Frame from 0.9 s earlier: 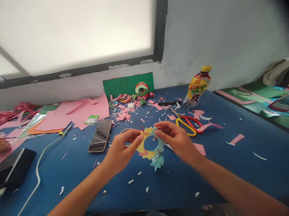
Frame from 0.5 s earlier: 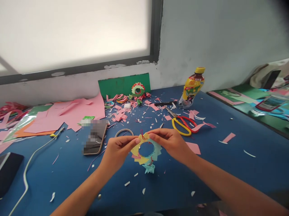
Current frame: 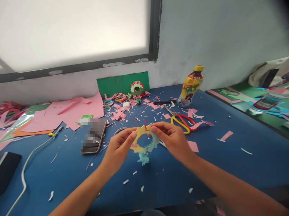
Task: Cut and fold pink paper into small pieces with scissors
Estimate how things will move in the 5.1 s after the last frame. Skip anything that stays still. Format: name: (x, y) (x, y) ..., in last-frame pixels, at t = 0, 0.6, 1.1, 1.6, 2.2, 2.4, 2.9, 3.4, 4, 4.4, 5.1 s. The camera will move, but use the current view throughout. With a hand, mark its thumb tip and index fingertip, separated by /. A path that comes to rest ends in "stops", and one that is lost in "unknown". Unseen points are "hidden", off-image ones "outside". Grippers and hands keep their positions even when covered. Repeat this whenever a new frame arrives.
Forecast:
yellow and blue paper wreath ornament: (145, 142) (150, 140) (149, 145) (149, 139) (153, 147) (147, 133) (143, 134) (137, 145) (137, 145) (138, 144) (138, 143)
left hand: (138, 133)/(142, 130) (142, 140)/(145, 139) (142, 144)/(147, 142) (140, 138)/(142, 137) (146, 144)/(148, 144) (138, 135)/(137, 133) (139, 136)/(135, 131) (134, 134)/(129, 131) (129, 132)/(132, 132) (129, 134)/(131, 135) (128, 137)/(128, 137)
right hand: (150, 130)/(147, 130) (153, 129)/(149, 128) (150, 135)/(147, 136) (158, 123)/(155, 124) (151, 131)/(147, 132) (159, 119)/(152, 118) (151, 132)/(150, 128) (144, 143)/(142, 140) stops

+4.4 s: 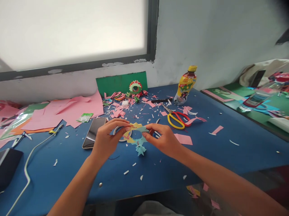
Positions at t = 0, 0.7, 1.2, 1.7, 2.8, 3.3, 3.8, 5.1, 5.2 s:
yellow and blue paper wreath ornament: (137, 136) (138, 135) (138, 132) (138, 132) (140, 129) (140, 130) (139, 133) (146, 126) (149, 126)
left hand: (129, 127)/(131, 127) (128, 129)/(128, 129) (104, 125)/(83, 117) unknown
right hand: (143, 134)/(141, 131) (144, 135)/(141, 132) (145, 130)/(143, 129) (146, 129)/(144, 126) (147, 126)/(147, 125) (147, 126)/(147, 124) (147, 130)/(144, 128) (158, 125)/(149, 125) (161, 122)/(150, 122)

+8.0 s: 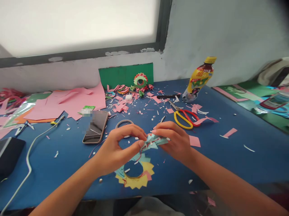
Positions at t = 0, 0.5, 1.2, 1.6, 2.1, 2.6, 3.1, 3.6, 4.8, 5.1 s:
yellow and blue paper wreath ornament: (135, 166) (140, 160) (151, 149) (147, 152) (149, 151) (149, 155) (146, 157) (147, 156) (145, 152) (148, 150)
left hand: (144, 142)/(147, 143) (140, 147)/(142, 147) (137, 142)/(140, 146) (140, 143)/(141, 148) (132, 134)/(131, 139) (130, 132)/(133, 131) (129, 130)/(130, 128) (128, 126)/(128, 126) (142, 144)/(142, 145) (141, 141)/(143, 143)
right hand: (155, 139)/(151, 134) (154, 137)/(152, 133) (157, 138)/(153, 133) (157, 138)/(153, 133) (156, 136)/(154, 131) (157, 136)/(156, 130) (158, 136)/(156, 132) (157, 138)/(154, 133) (152, 137)/(147, 135) (154, 139)/(150, 135)

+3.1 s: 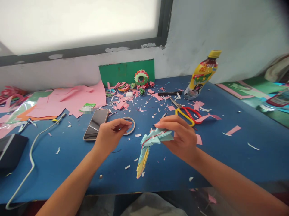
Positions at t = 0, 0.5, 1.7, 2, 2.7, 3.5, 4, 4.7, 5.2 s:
yellow and blue paper wreath ornament: (145, 154) (147, 152) (145, 149) (147, 147) (144, 155) (145, 160) (145, 160) (141, 166) (141, 166)
left hand: (129, 127)/(130, 125) (128, 123)/(128, 123) (141, 141)/(141, 142) (140, 138)/(143, 139) (142, 138)/(146, 140) (142, 147)/(147, 146) (142, 148)/(150, 151) (148, 145)/(151, 146) (148, 143)/(151, 146)
right hand: (157, 133)/(155, 128) (156, 134)/(154, 129) (152, 134)/(147, 132) (154, 136)/(150, 132) (154, 137)/(147, 131) (151, 139)/(143, 134) (153, 139)/(145, 135) (152, 142)/(143, 135) (153, 141)/(142, 135)

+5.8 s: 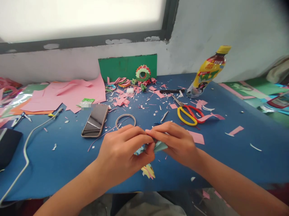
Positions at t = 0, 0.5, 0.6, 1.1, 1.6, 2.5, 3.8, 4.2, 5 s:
yellow and blue paper wreath ornament: (148, 166) (146, 157) (145, 157) (145, 139) (141, 133) (136, 132) (137, 129) (139, 130) (144, 138)
red and yellow handled scissors: (185, 110) (185, 110) (185, 110) (185, 110) (185, 110) (186, 111) (207, 95) (214, 104) (183, 126)
left hand: (150, 142)/(152, 146) (134, 126)/(137, 131) (134, 125)/(135, 132) (152, 145)/(148, 136) (148, 133)/(146, 127) (140, 127)/(141, 124) (142, 130)/(143, 129) (143, 131)/(145, 130) (149, 140)/(153, 141)
right hand: (156, 140)/(146, 134) (160, 139)/(148, 134) (160, 139)/(147, 135) (157, 132)/(148, 123) (154, 126)/(152, 128) (189, 116)/(187, 115) (213, 99)/(195, 103) (198, 109)/(201, 106) (181, 122)/(184, 120)

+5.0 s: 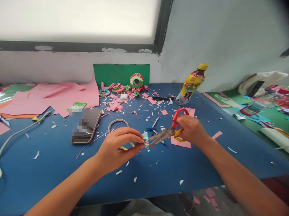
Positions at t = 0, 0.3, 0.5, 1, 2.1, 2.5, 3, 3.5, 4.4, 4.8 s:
yellow and blue paper wreath ornament: (137, 143) (137, 143) (137, 143) (137, 140) (130, 139) (126, 140) (129, 131) (130, 85) (139, 80) (137, 80)
red and yellow handled scissors: (173, 131) (172, 131) (172, 130) (172, 130) (171, 121) (171, 122) (168, 121) (168, 121) stops
left hand: (142, 144)/(145, 145) (142, 145)/(145, 146) (142, 143)/(144, 144) (141, 142)/(142, 143) (136, 132)/(136, 121) (120, 159)/(125, 148) (121, 133)/(128, 135) (130, 84)/(124, 79) (140, 74)/(137, 73) (134, 75)/(132, 74)
right hand: (170, 127)/(174, 126) (168, 129)/(173, 127) (170, 127)/(173, 126) (171, 126)/(174, 125) (167, 125)/(173, 120) (167, 124)/(173, 119) (166, 124)/(171, 121) (167, 124)/(171, 119) (165, 123)/(170, 120) (164, 123)/(170, 120)

